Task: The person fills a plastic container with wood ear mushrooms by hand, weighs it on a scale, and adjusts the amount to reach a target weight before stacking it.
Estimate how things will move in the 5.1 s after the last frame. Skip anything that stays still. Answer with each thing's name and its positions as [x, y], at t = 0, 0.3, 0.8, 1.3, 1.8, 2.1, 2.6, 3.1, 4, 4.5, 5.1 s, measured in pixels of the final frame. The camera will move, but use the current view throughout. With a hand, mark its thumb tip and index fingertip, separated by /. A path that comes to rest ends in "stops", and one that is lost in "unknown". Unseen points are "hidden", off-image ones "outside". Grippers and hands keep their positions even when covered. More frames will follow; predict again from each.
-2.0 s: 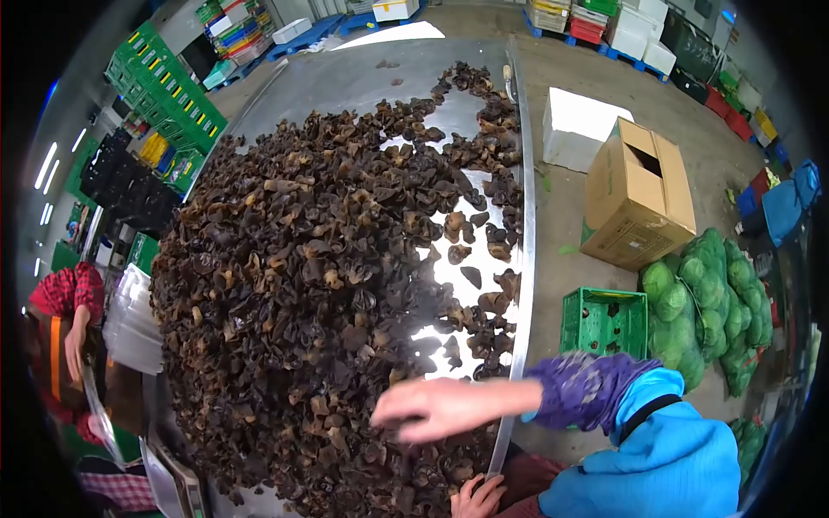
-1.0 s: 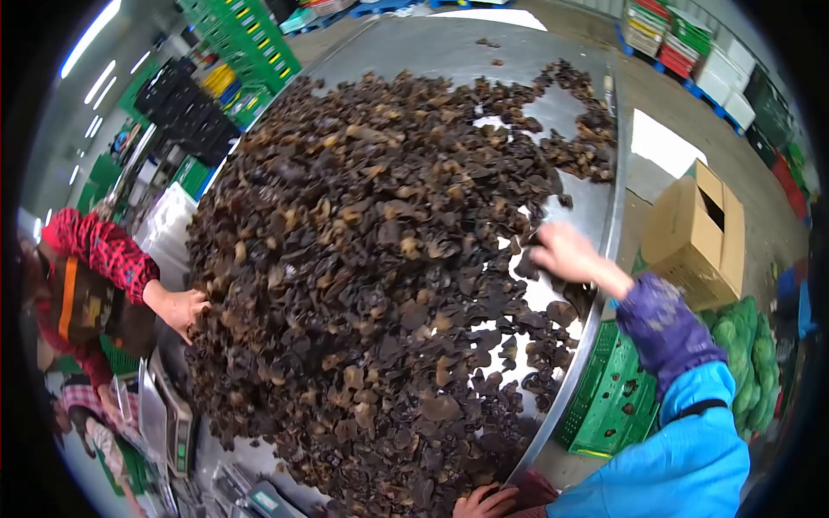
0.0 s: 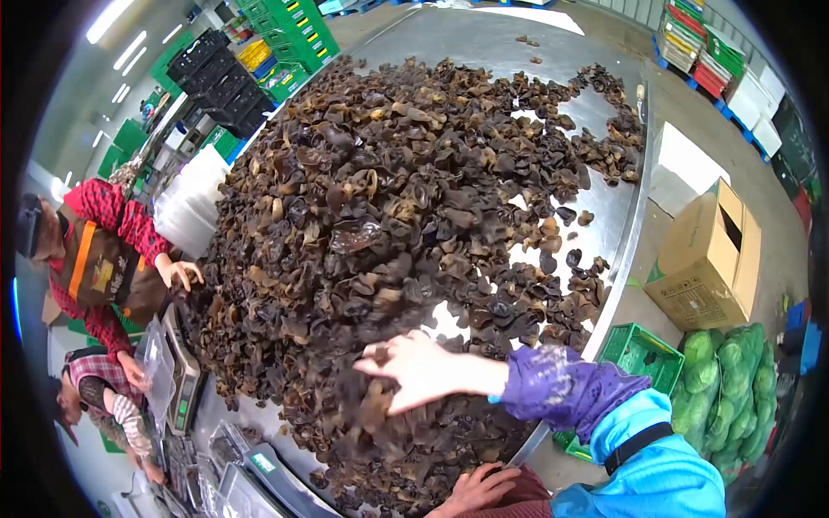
handful of wood ear mushrooms: hidden hidden hidden [417, 426] [350, 506] outside outside outside outside outside outside
left hand: [504, 498]/[513, 481] [499, 499]/[511, 482] [470, 487]/[475, 469] [415, 461]/[373, 415] outside/[309, 502] outside outside outside outside outside outside
right hand: [395, 402]/[366, 368] [457, 442]/[418, 414] [523, 352]/[516, 315] [452, 456]/[423, 402] outside/[320, 505] outside outside [280, 502]/[253, 485] outside outside outside

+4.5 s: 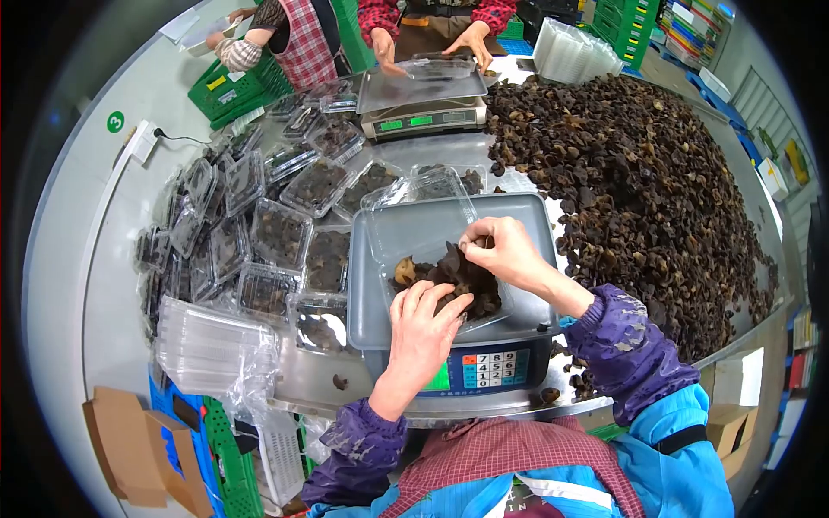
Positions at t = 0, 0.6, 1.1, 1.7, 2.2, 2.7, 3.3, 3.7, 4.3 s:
clear plastic clamshell container: [430, 256] [430, 256] [430, 256] [474, 268] [474, 265] [479, 267] [476, 269] [474, 262] [479, 280]
handful of wood ear mushrooms: [448, 281] [447, 293] [447, 293] [474, 286] [479, 281] stops
left hand: [455, 322]/[469, 298] [398, 304]/[398, 280] [335, 296]/[329, 276] [424, 289]/[411, 257] [435, 252]/[437, 239] [428, 258]/[437, 234] [384, 248]/[371, 211] [404, 228]/[378, 212] [432, 315]/[432, 281]
right hand: [468, 248]/[466, 245] [599, 270]/[599, 288] [615, 429]/[617, 428] [546, 322]/[540, 289] [532, 284]/[528, 252] [532, 289]/[528, 264] [615, 288]/[619, 256] [582, 302]/[588, 260] [547, 296]/[542, 284]

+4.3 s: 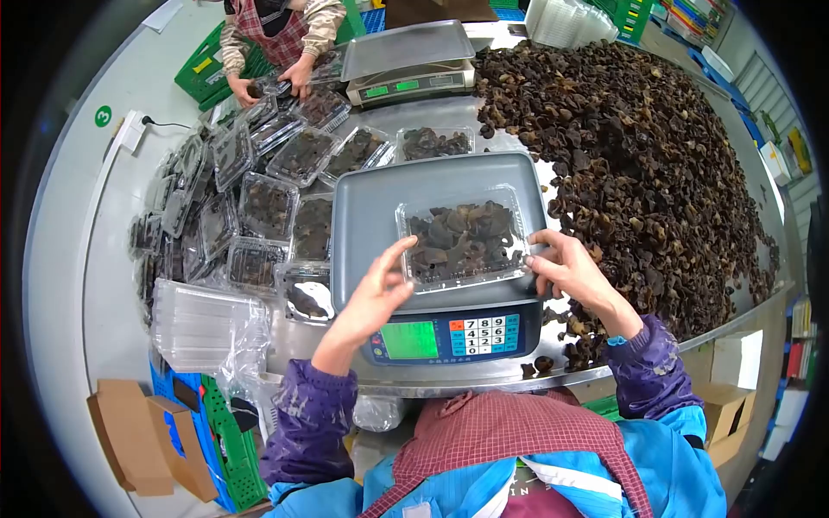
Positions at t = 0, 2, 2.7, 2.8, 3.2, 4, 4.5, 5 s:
handful of wood ear mushrooms: hidden hidden hidden [615, 334] [609, 324] [431, 245] [426, 255] [420, 257]
left hand: [413, 278]/[413, 242] [243, 278]/[228, 270] [574, 361]/[603, 305] [587, 360]/[616, 304] [607, 340]/[622, 293] [436, 287]/[426, 229] [390, 281]/[389, 236] [326, 277]/[320, 252]
right hand: [535, 258]/[531, 246] [565, 367]/[563, 357] [652, 357]/[677, 314] [641, 359]/[667, 312] [613, 343]/[627, 305] [474, 268]/[450, 219] [480, 246]/[465, 215] [585, 309]/[582, 287]

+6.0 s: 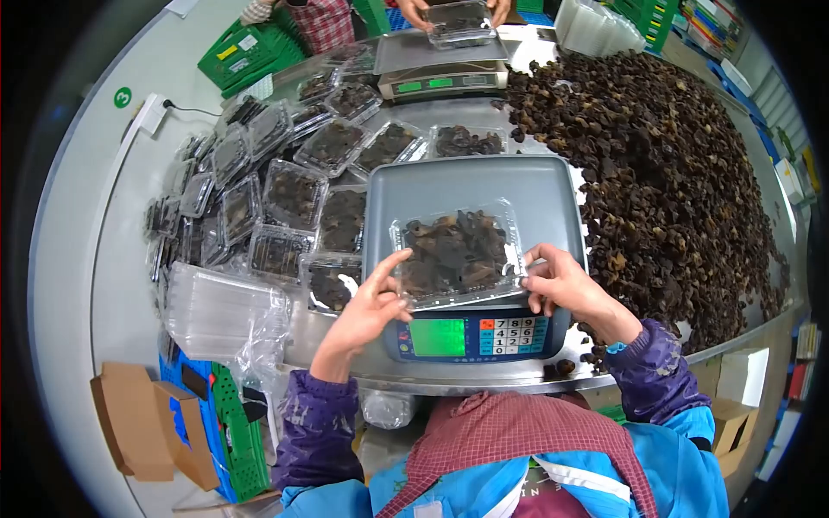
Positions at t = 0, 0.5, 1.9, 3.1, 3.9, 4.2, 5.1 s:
clear plastic clamshell container: [457, 255] [387, 202] hidden hidden hidden hidden hidden
handful of wood ear mushrooms: [455, 253] [391, 198] hidden hidden hidden hidden hidden
handful of wood ear mushrooms: hidden hidden hidden [611, 340] [633, 314] [517, 219] [488, 249]
left hand: [406, 304]/[407, 253] [318, 211]/[308, 185] [207, 271]/[199, 265] [595, 354]/[621, 296] [627, 326]/[648, 273] [519, 241]/[525, 170] [450, 281]/[450, 218]
right hand: [522, 281]/[522, 269] [534, 281]/[530, 266] [556, 272]/[563, 234] [643, 349]/[651, 318] [642, 329]/[661, 280] [540, 246]/[546, 176] [615, 245]/[609, 221]

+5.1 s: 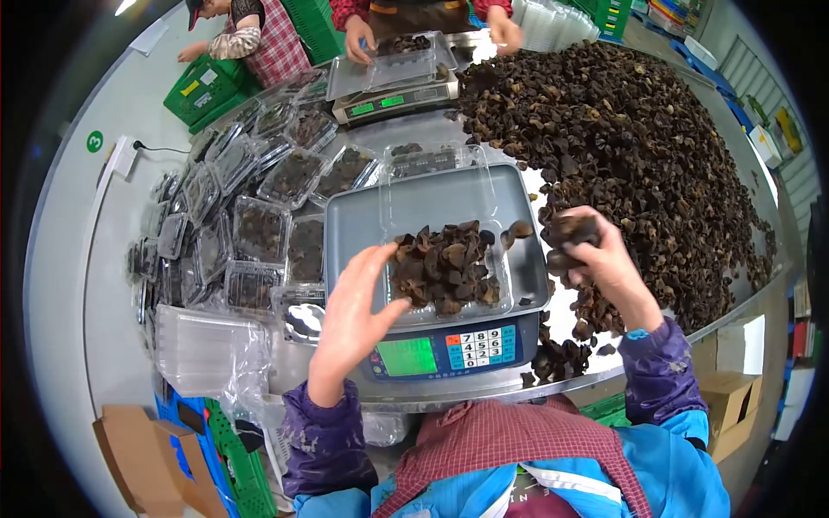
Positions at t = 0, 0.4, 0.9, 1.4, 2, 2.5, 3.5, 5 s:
clear plastic clamshell container: [443, 246] [443, 246] [443, 246] [443, 246] [442, 251] [448, 271] [171, 189] hidden
handful of wood ear mushrooms: [444, 265] [444, 265] [444, 265] [444, 265] [444, 265] [446, 268] [181, 189] hidden
small clump of wood ear mushrooms: [571, 241] [600, 283] hidden hidden hidden hidden hidden hidden
left hand: [402, 304]/[393, 245] [353, 295]/[338, 254] [361, 298]/[355, 262] [370, 241]/[357, 204] [378, 230]/[358, 199] [367, 278]/[382, 255] [178, 239]/[156, 232] [398, 315]/[403, 292]
right hand: [570, 248]/[563, 224] [615, 284]/[611, 258] [526, 237]/[523, 206] [595, 252]/[600, 238] [548, 272]/[540, 245] [528, 276]/[521, 274] [512, 304]/[504, 290] [514, 257]/[514, 230]

